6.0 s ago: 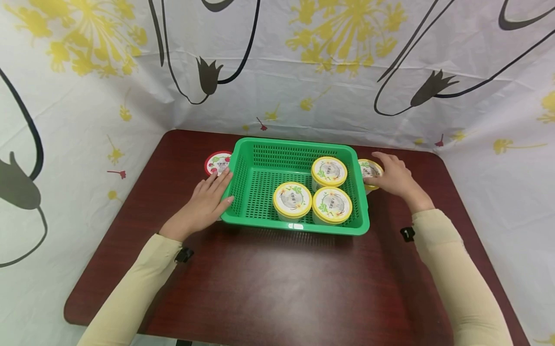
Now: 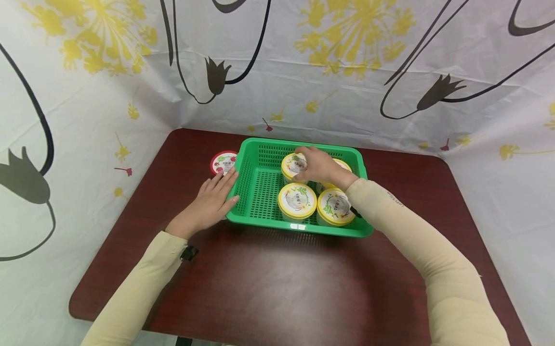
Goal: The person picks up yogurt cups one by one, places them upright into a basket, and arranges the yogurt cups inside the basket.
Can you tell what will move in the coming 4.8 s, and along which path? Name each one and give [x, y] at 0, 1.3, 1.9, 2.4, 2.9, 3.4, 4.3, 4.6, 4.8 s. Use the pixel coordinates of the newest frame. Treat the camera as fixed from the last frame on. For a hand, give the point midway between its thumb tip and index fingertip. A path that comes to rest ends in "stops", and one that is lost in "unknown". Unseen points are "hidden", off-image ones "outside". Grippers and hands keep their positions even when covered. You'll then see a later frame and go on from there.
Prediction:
yogurt cup with blue lid: hidden hidden hidden hidden [219, 196] [219, 196] [207, 198] [202, 189] [198, 179]
right hand: [298, 165] [326, 160] [350, 185] [357, 203] stops

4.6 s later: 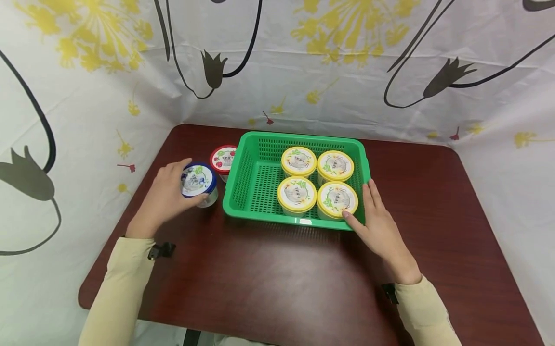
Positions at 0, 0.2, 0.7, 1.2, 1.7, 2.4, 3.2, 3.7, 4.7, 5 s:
yogurt cup with blue lid: [199, 185] [195, 174] [201, 157] [239, 157] [256, 158] [263, 165] [265, 168] [265, 163] stops
left hand: [203, 178] [199, 167] [207, 150] [247, 151] [266, 154] [274, 159] [274, 164] [275, 159] [274, 157] [268, 148]

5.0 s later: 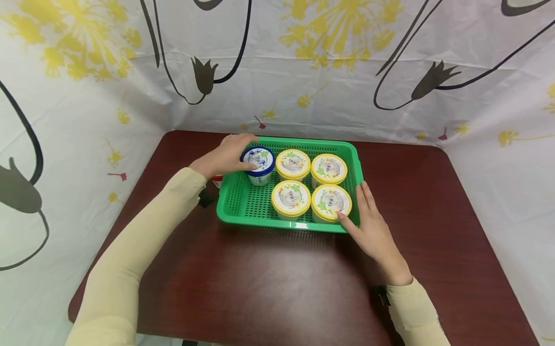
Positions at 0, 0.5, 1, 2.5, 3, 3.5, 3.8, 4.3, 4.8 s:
yogurt cup with red lid: [217, 175] [217, 175] [217, 175] [201, 172] [190, 158] [204, 158] [223, 163] [247, 173] [257, 187]
left hand: [262, 152] [236, 141] [220, 152] [208, 163] [200, 148] [216, 147] [235, 150] [255, 164] [262, 181]

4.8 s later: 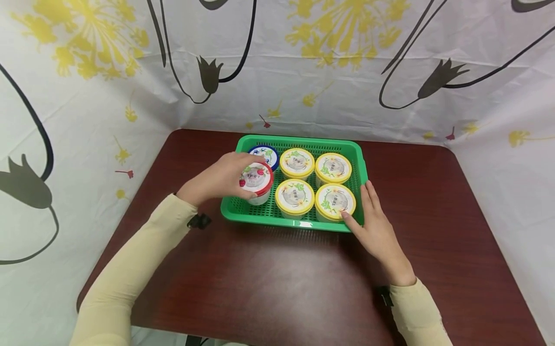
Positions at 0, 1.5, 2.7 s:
yogurt cup with red lid: [256, 182] [258, 194] hidden
left hand: [265, 180] [269, 194] unknown

